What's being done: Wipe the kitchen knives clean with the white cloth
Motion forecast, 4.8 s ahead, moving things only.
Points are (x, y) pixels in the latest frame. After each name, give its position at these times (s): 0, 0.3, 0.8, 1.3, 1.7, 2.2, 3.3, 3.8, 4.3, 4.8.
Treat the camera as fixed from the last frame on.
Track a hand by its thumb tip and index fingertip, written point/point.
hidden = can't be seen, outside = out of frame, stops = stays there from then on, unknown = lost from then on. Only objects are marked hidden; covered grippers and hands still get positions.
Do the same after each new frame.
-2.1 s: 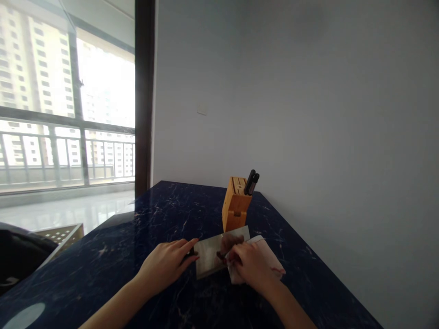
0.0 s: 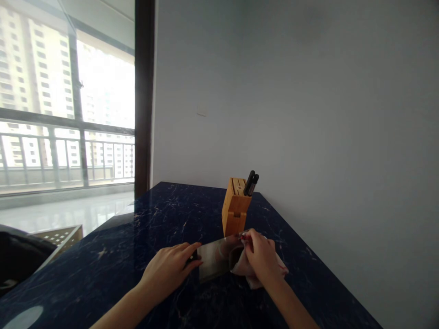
steel cleaver with black handle: (211, 260) (210, 258) (213, 240) (220, 245) (218, 249) (224, 241) (218, 235) (219, 234) (229, 241) (227, 243)
white cloth with pink markings: (248, 266) (247, 268) (266, 260) (255, 261) (257, 261) (253, 262) (254, 262) (253, 263) (254, 269) (251, 270)
left hand: (198, 260)/(202, 243) (197, 259)/(192, 255) (199, 253)/(192, 255) (203, 264)/(205, 262) (203, 267)/(211, 258) (204, 268)/(212, 249) (203, 253)/(205, 246) (205, 254)/(207, 249) (204, 271)/(215, 249) (203, 272)/(215, 251)
right hand: (249, 243)/(245, 240) (249, 244)/(244, 242) (240, 249)/(233, 245) (228, 260)/(221, 260) (229, 249)/(225, 241) (223, 253)/(217, 247) (226, 258)/(218, 254) (224, 263)/(215, 260) (221, 256)/(215, 251) (214, 259)/(208, 254)

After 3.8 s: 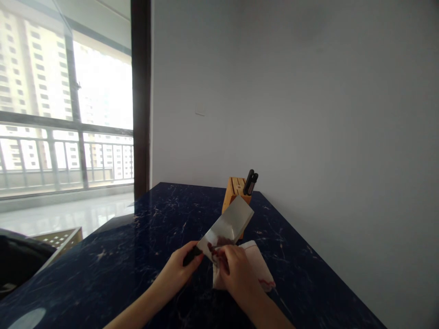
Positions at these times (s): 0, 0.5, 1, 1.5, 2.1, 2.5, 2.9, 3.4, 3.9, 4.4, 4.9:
steel cleaver with black handle: (219, 234) (229, 240) (228, 243) (229, 244) (228, 245) (227, 245) (229, 243) (228, 242) (218, 251) (229, 242) (221, 243)
white cloth with pink markings: (254, 262) (254, 268) (251, 270) (251, 270) (252, 271) (252, 270) (251, 271) (251, 271) (257, 270) (251, 271) (253, 270)
left hand: (205, 255)/(207, 249) (205, 271)/(216, 249) (204, 272)/(215, 251) (203, 273)/(214, 250) (203, 272)/(213, 249) (203, 271)/(213, 249) (203, 271)/(213, 248) (203, 270)/(214, 248) (203, 271)/(215, 248) (203, 270)/(214, 249) (199, 266)/(209, 254)
right hand: (224, 264)/(215, 260) (221, 256)/(215, 251) (215, 259)/(209, 254) (216, 262)/(210, 264) (218, 263)/(211, 266) (218, 263)/(212, 268) (217, 262)/(209, 263) (215, 258)/(210, 262) (228, 254)/(222, 254) (216, 260)/(209, 263) (222, 266)/(214, 269)

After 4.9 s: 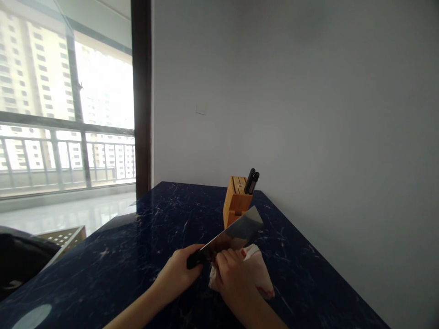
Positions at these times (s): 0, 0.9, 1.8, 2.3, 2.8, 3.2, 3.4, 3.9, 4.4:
steel cleaver with black handle: (222, 241) (219, 238) (210, 219) (205, 219) (203, 230) (207, 235) (206, 234) (209, 245) (215, 256)
white cloth with pink markings: (254, 269) (234, 269) (232, 268) (232, 269) (230, 270) (228, 272) (229, 271) (240, 267) (266, 270)
left hand: (200, 264)/(210, 252) (197, 249)/(204, 237) (194, 242)/(174, 208) (191, 245)/(190, 235) (192, 255)/(187, 246) (196, 259)/(190, 249) (194, 256)/(190, 247) (195, 264)/(193, 255) (205, 277)/(200, 270)
right hand: (223, 264)/(216, 268) (242, 246)/(238, 246) (239, 250)/(234, 252) (238, 252)/(233, 252) (237, 255)/(230, 254) (235, 257)/(230, 256) (238, 255)/(234, 254) (249, 243)/(247, 244) (233, 249)/(228, 250)

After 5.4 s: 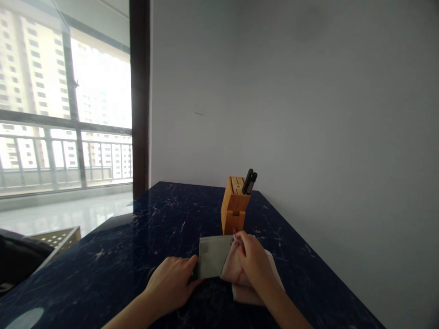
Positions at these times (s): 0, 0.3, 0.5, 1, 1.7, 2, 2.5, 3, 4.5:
white cloth with pink markings: (239, 273) (265, 270) (237, 274) (266, 270) (237, 275) (237, 273) (236, 278) (234, 285) (240, 271)
left hand: (203, 277)/(198, 269) (202, 276)/(198, 269) (203, 273)/(201, 268) (204, 276)/(205, 263) (203, 275)/(206, 262) (203, 274)/(202, 267) (201, 272)/(199, 267) (197, 267)/(195, 260) (199, 270)/(201, 255)
right hand: (243, 245)/(234, 240) (234, 249)/(226, 243) (238, 244)/(231, 241) (236, 245)/(230, 242) (236, 248)/(230, 244) (238, 248)/(231, 246) (236, 255)/(229, 255) (233, 263)/(228, 265) (244, 238)/(239, 233)

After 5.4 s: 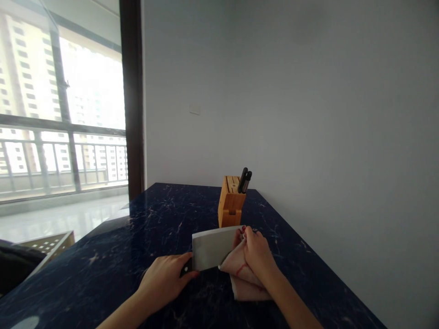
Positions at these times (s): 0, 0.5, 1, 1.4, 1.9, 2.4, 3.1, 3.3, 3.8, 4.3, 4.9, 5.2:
steel cleaver with black handle: (207, 250) (208, 248) (212, 254) (212, 253) (211, 255) (211, 258) (211, 260) (213, 260) (214, 260) (212, 260) (213, 259) (232, 240)
white cloth with pink markings: (242, 268) (237, 276) (233, 274) (262, 268) (255, 266) (231, 270) (257, 269) (257, 269) (259, 268) (255, 268) (257, 268) (250, 267)
left hand: (196, 270)/(198, 258) (197, 271)/(196, 258) (201, 277)/(202, 265) (200, 274)/(204, 264) (202, 275)/(207, 261) (192, 290)/(204, 268) (194, 299)/(213, 273) (196, 297)/(213, 271) stops
right hand: (250, 240)/(244, 235) (241, 254)/(234, 247) (232, 246)/(226, 245) (233, 245)/(227, 242) (223, 249)/(216, 243) (233, 240)/(227, 234) (224, 249)/(217, 245) (226, 244)/(220, 239) (230, 242)/(224, 237) (225, 248)/(217, 242) (227, 245)/(219, 240) (216, 252)/(207, 248)

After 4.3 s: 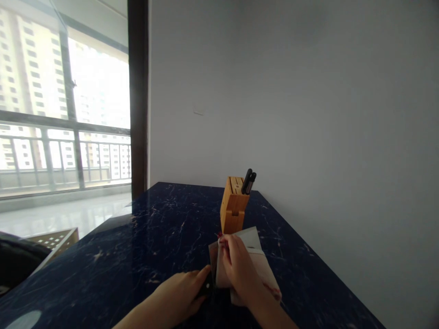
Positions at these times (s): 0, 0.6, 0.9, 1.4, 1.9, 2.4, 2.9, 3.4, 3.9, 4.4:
steel cleaver with black handle: (215, 260) (216, 260) (236, 241) (236, 241) (234, 242) (227, 248) (220, 259) (227, 243) (225, 249) (225, 250)
right hand: (228, 248)/(220, 242) (230, 246)/(223, 241) (219, 253)/(211, 248) (216, 254)/(209, 251) (223, 265)/(214, 263) (225, 276)/(217, 275) (238, 251)/(230, 246) (222, 262)/(215, 257) (220, 271)/(213, 272) (221, 274)/(214, 276)

